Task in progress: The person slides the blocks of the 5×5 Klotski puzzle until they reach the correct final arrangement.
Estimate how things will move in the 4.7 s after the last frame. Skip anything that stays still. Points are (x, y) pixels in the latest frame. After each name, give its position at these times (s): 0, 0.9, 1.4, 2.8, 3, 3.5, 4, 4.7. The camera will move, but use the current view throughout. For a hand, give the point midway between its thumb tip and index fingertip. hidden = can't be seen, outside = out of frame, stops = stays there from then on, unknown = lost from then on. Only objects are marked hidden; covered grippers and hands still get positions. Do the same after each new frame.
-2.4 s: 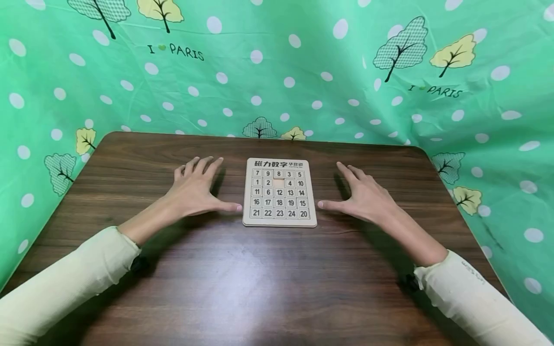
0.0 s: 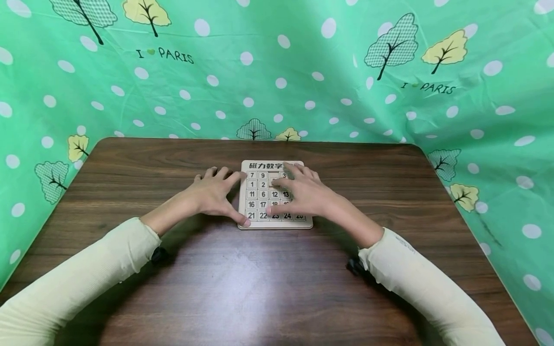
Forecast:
number 8 tile: (274, 184) (274, 185) (274, 185) (274, 185) (273, 185) (264, 185) stops
number 9 tile: (263, 176) (271, 175) hidden (274, 176) (274, 176) (274, 176) (273, 175) (274, 184)
right hand: (277, 197) (274, 191) (267, 188) (275, 195) (278, 201) (270, 201) (281, 190) (275, 195)

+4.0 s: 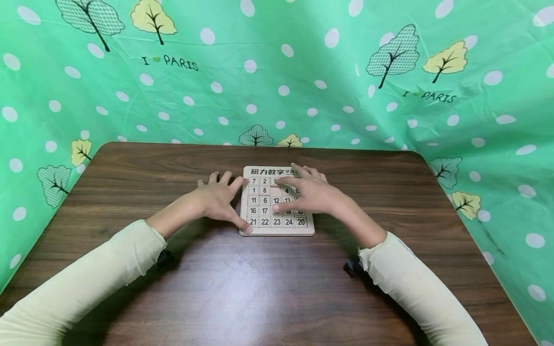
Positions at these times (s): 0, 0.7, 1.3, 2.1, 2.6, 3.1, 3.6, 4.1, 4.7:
number 8 tile: (265, 190) (265, 190) (265, 190) (265, 190) (265, 190) (265, 190) (265, 190) (260, 191) (254, 191)
number 2 tile: (265, 181) (265, 181) (277, 181) hidden hidden (272, 184) stops
number 7 tile: (254, 181) (254, 181) (254, 181) (261, 181) (266, 181) stops
right hand: (283, 195) (277, 201) (280, 194) (263, 194) (269, 199) (263, 203) (266, 200) (268, 206) (273, 199)

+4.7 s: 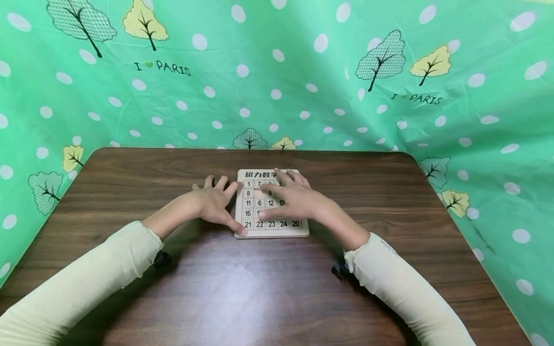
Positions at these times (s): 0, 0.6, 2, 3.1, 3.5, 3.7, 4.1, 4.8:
right hand: (267, 201) (270, 210) (286, 198) (291, 209) (289, 206) (287, 201) (281, 206) (287, 208)

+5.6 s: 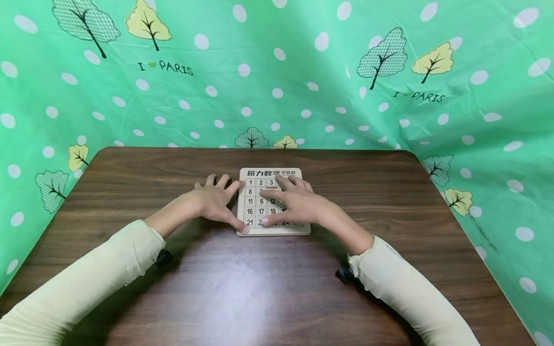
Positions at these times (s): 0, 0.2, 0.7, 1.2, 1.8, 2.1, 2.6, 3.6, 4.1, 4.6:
number 7 tile: (261, 191) (262, 192) (271, 192) stops
number 11 tile: (250, 201) (250, 201) (250, 201) (250, 201) (250, 201) (250, 201) (251, 202) (259, 202) (263, 202) (272, 201)
left hand: (253, 205) (253, 205) (253, 205) (252, 205) (252, 205) (253, 205) (253, 205) (252, 205) (256, 204) (265, 204)
right hand: (269, 207) (269, 206) (279, 206) (270, 218) (267, 209) (260, 217) (260, 219) unknown

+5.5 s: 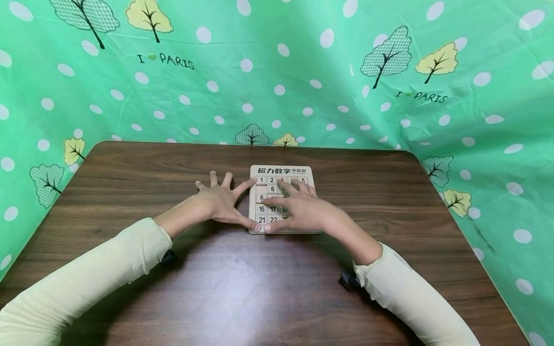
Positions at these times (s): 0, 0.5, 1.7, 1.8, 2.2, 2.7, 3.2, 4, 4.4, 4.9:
right hand: (271, 216) (278, 210) (276, 205) (274, 205) (275, 205) (291, 204) (291, 205) (283, 207) (295, 213) unknown

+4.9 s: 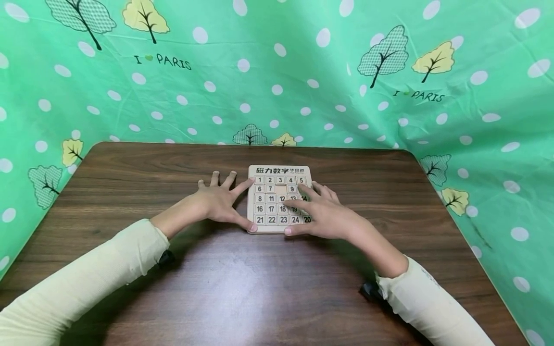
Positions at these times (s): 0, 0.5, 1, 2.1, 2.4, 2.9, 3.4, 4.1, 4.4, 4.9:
number 8 tile: (260, 199) (260, 199) (260, 199) (260, 199) (260, 199) (264, 199) (269, 198) stops
number 11 tile: (271, 199) (271, 199) (271, 199) (282, 198) (282, 199) (282, 199) hidden hidden hidden hidden

